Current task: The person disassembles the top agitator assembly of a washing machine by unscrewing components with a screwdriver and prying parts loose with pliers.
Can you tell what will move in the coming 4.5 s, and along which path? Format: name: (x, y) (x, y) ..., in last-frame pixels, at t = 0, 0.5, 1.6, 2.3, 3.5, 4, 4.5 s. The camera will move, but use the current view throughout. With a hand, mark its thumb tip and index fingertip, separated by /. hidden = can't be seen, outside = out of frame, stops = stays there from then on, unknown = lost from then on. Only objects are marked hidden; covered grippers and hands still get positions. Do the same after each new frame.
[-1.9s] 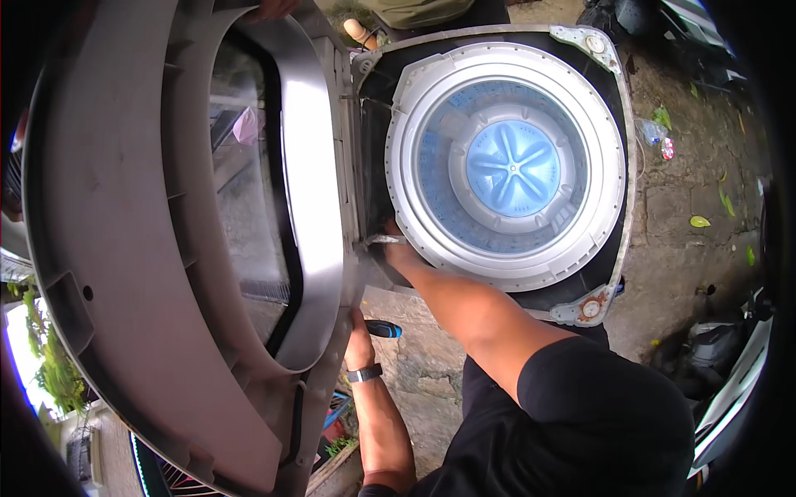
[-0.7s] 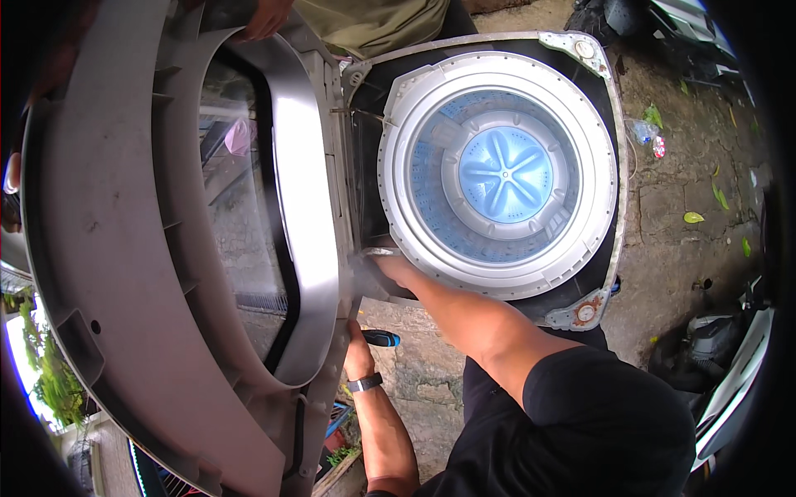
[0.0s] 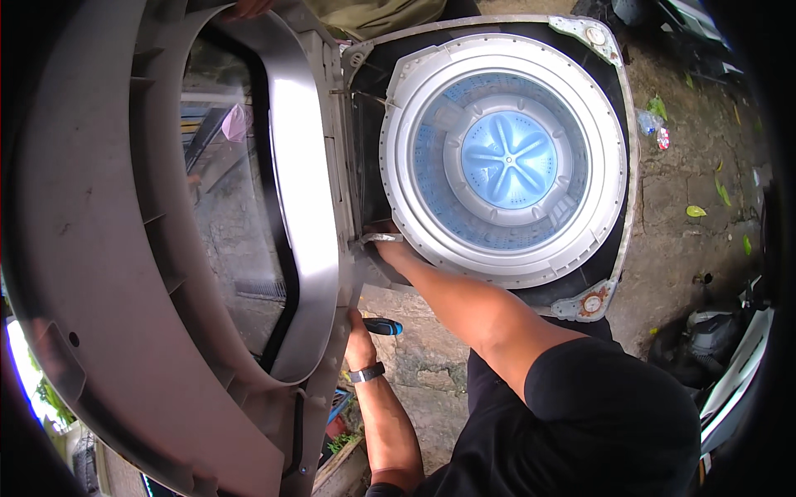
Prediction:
grey washing machine top cover with glass lid: (221, 230) (216, 229) (207, 230) (203, 225) (210, 220) (216, 226) (221, 226)
right hand: (368, 231)/(373, 222) (365, 224)/(371, 223) (381, 237)/(376, 232) (379, 243)/(373, 242) (386, 229)/(381, 223) (379, 249)/(381, 239) (381, 251)/(387, 239)

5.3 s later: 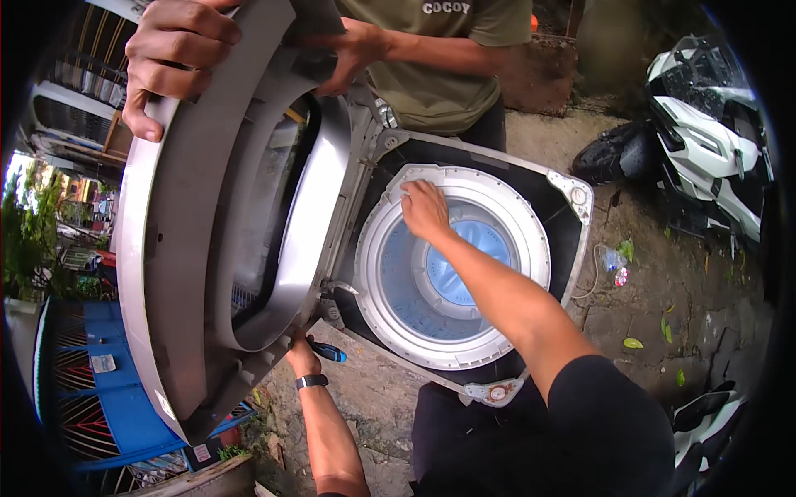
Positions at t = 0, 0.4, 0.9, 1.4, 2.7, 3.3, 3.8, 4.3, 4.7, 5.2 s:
screwdriver with blue and black handle: (321, 349) (329, 350) (331, 353) (373, 391) (517, 287) (477, 252) (474, 248) (473, 251) (466, 257) (468, 257)
grey washing machine top cover with glass lid: (255, 224) (261, 206) (267, 196) (281, 203) stops
left hand: (302, 327)/(297, 323) (307, 332)/(301, 326) (311, 334)/(305, 329) (356, 367)/(345, 359) (492, 327)/(480, 308) (503, 302)/(497, 305) (503, 301)/(492, 301) (516, 297)/(514, 308) (520, 295)/(523, 310) (521, 294)/(522, 308)
right hand: (406, 200)/(404, 193) (390, 174)/(391, 167) (398, 173)/(399, 172) (395, 172)/(397, 172) (527, 305)/(523, 278) (478, 253)/(477, 248) (474, 249)/(475, 243) (471, 251)/(475, 250) (477, 252)/(471, 251) (478, 249)/(471, 251)

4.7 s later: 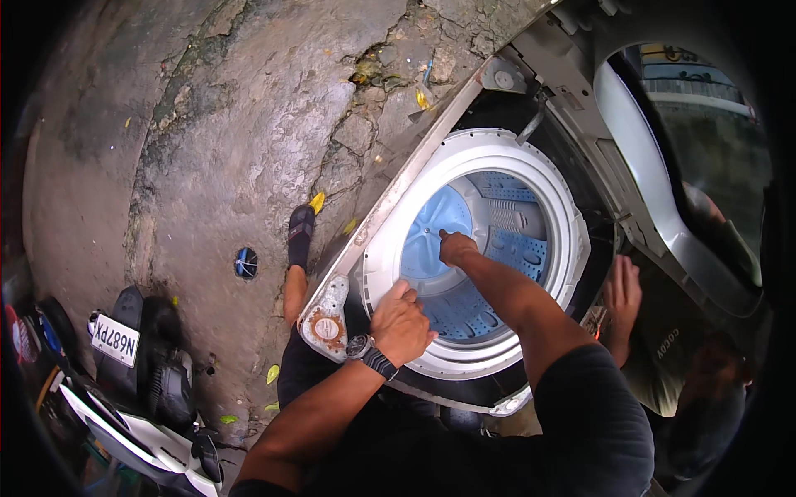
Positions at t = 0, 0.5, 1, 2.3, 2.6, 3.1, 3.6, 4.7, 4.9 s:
right hand: (450, 252)/(447, 242) (447, 250)/(442, 237) (444, 248)/(439, 239) (443, 248)/(440, 244) (450, 256)/(449, 254) (447, 244)/(450, 248) (444, 246)/(444, 249) (427, 241)/(431, 237) (442, 229)/(443, 234)

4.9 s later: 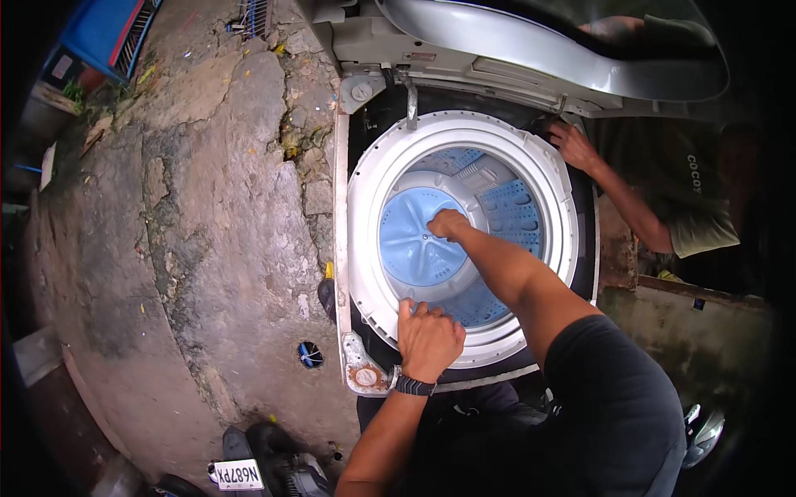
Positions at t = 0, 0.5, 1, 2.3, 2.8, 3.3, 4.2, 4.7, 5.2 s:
screwdriver with blue and black handle: (434, 226) (447, 233) (446, 236) (427, 233) (425, 238) (440, 228) (433, 227) (452, 214) hidden
left hand: (461, 324)/(448, 328) (462, 324)/(449, 328) (460, 324)/(446, 328) (461, 323)/(448, 327) (463, 323)/(449, 328) (464, 323)/(449, 327) (456, 322)/(444, 322) (425, 237)/(426, 226) (426, 241)/(424, 237)
right hand: (437, 227)/(442, 229) (442, 229)/(441, 230) (440, 235)/(440, 236) (435, 239)/(438, 239) (435, 243)/(436, 241) (446, 239)/(449, 235) (438, 236)/(438, 223) (441, 235)/(436, 223) (433, 228)/(428, 222)

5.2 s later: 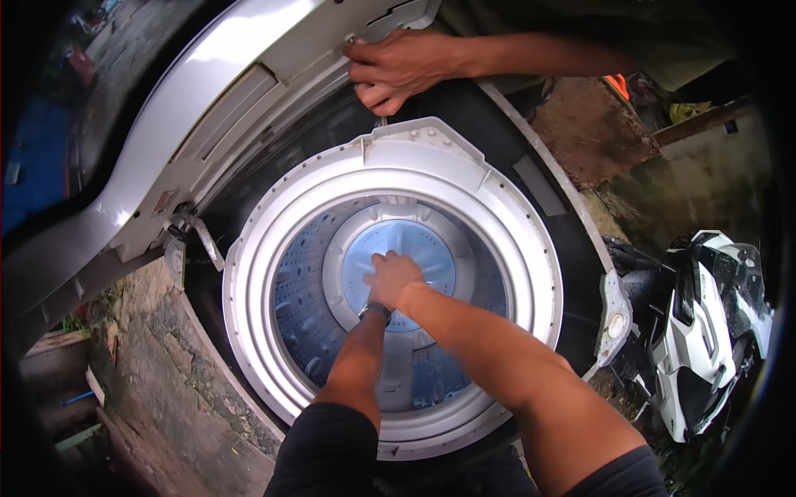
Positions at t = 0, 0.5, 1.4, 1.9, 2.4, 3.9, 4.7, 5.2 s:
screwdriver with blue and black handle: hidden hidden hidden hidden (511, 328) (526, 344) (455, 486) (494, 485)
small metal screw: hidden hidden hidden hidden hidden hidden (498, 485) (532, 486)
left hand: (404, 279)/(402, 274) (401, 280)/(399, 276) (393, 281)/(391, 278) (403, 278)/(401, 276) (400, 280)/(401, 274) (397, 278)/(389, 273) (460, 444)/(483, 431) (515, 469)/(518, 446)
right hand: (383, 283)/(378, 276) (379, 301)/(376, 278) (369, 288)/(374, 281) (385, 280)/(386, 274) (534, 373)/(536, 354) (537, 385)/(549, 369) outside (526, 479)/(525, 473)

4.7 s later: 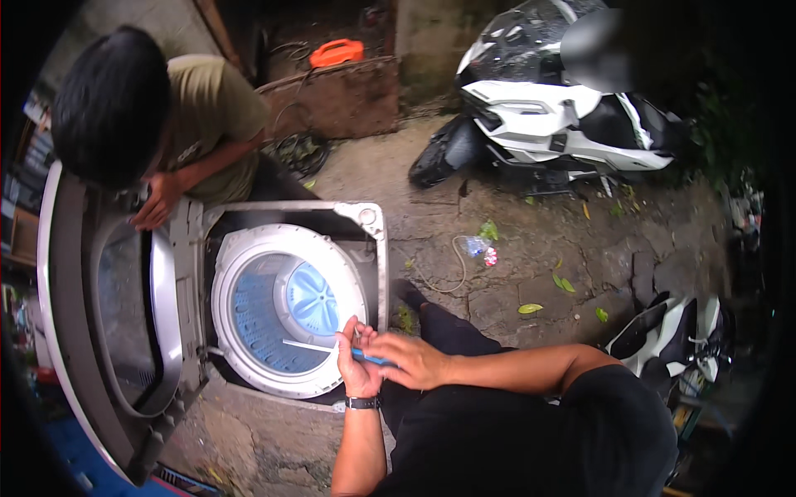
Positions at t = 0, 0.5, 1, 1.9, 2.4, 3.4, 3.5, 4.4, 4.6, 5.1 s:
screwdriver with blue and black handle: (352, 353) (451, 347) (523, 319) (512, 317) (367, 381) hidden hidden (341, 314) stops
small metal screw: (361, 335) (449, 328) (561, 196) hidden hidden hidden hidden hidden hidden hidden
left hand: (336, 333)/(353, 321) (445, 327)/(440, 314) (519, 306)/(520, 301) (507, 304)/(506, 300) (343, 361)/(344, 348) (308, 308)/(321, 318) (313, 303)/(326, 314) (345, 316)/(338, 318) stops
right hand: (383, 373)/(371, 351) (455, 326)/(452, 324) (559, 198)/(558, 193) (548, 190)/(550, 182) (480, 318)/(473, 310) (329, 284)/(344, 294) (332, 280)/(347, 289) (338, 287)/(346, 294) (349, 275)/(358, 283) (345, 273)/(355, 280)

